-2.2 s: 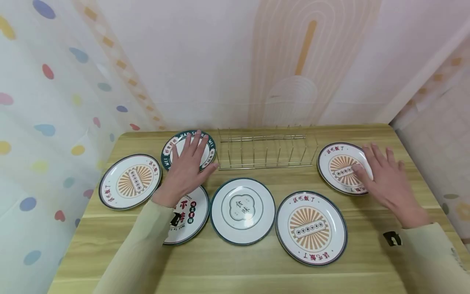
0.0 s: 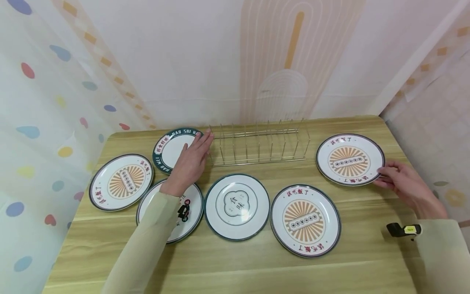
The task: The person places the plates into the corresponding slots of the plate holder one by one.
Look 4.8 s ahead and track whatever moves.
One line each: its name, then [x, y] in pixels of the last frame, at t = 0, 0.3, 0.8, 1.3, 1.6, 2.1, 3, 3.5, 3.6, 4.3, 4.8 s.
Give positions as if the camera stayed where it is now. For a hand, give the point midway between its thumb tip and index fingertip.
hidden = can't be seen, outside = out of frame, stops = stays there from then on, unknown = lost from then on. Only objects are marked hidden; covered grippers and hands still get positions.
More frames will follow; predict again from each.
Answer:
white plate with orange sunburst: [350, 160] [360, 154] [360, 141] [347, 131] [339, 127] [325, 126] [311, 129] [306, 130] stops
right hand: [363, 168] [374, 164] [375, 152] [358, 144] [347, 138] [331, 135] [310, 133] [304, 134] [303, 134] [312, 156] [316, 181]

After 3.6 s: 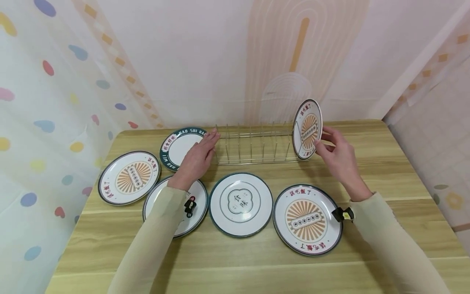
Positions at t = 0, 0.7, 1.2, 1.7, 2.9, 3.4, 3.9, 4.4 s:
white plate with orange sunburst: [308, 220] [308, 220] [308, 220] [308, 220] [312, 210] [314, 202] [314, 189] [316, 172]
right hand: [306, 134] [314, 156] [318, 181] [317, 194] [325, 199] [330, 195] [331, 184] [332, 175]

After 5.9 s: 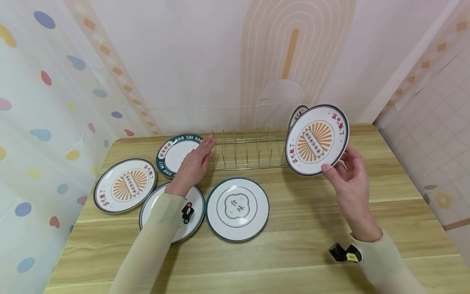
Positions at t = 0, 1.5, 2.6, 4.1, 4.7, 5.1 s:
white plate with orange sunburst: [316, 140] [297, 147] [294, 145] [289, 137] stops
right hand: [318, 155] [300, 156] [294, 143] [282, 168] [261, 189] [253, 193]

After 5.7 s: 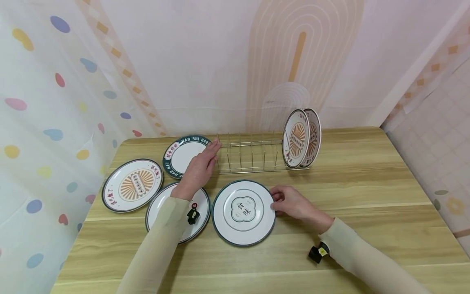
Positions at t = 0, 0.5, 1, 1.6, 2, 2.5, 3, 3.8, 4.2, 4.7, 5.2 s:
green-rimmed plate with flower outline: [244, 213] [253, 209] [263, 200] [275, 178] [286, 162] [298, 147] [307, 139] [305, 140] [302, 140] [295, 141] [290, 142]
right hand: [258, 200] [267, 199] [275, 192] [289, 177] [299, 168] [308, 158] [314, 153] [309, 154] [304, 153] [296, 153] [290, 154]

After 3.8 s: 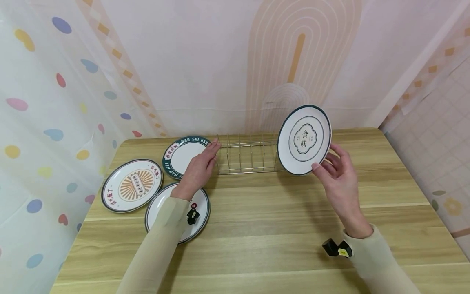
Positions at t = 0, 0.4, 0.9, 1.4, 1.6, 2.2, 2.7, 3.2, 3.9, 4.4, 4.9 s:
green-rimmed plate with flower outline: [304, 140] [300, 140] [294, 141] [289, 143] [287, 144] [285, 141] stops
right hand: [308, 154] [303, 153] [295, 153] [289, 154] [287, 154] [284, 148] [280, 146] [279, 147] [279, 154] [277, 160] [266, 168]

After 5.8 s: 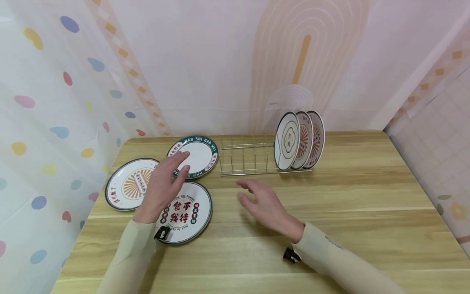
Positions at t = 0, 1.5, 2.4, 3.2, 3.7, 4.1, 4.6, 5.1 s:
white plate with large red characters: [181, 212] [187, 211] [225, 199] [261, 169] [285, 141] [293, 136] [285, 140] [278, 141]
left hand: [179, 160] [149, 168] [180, 157] [213, 159] stops
right hand: [226, 187] [203, 200] [234, 190] [272, 171] [292, 151] [295, 148] [285, 152] [274, 154]

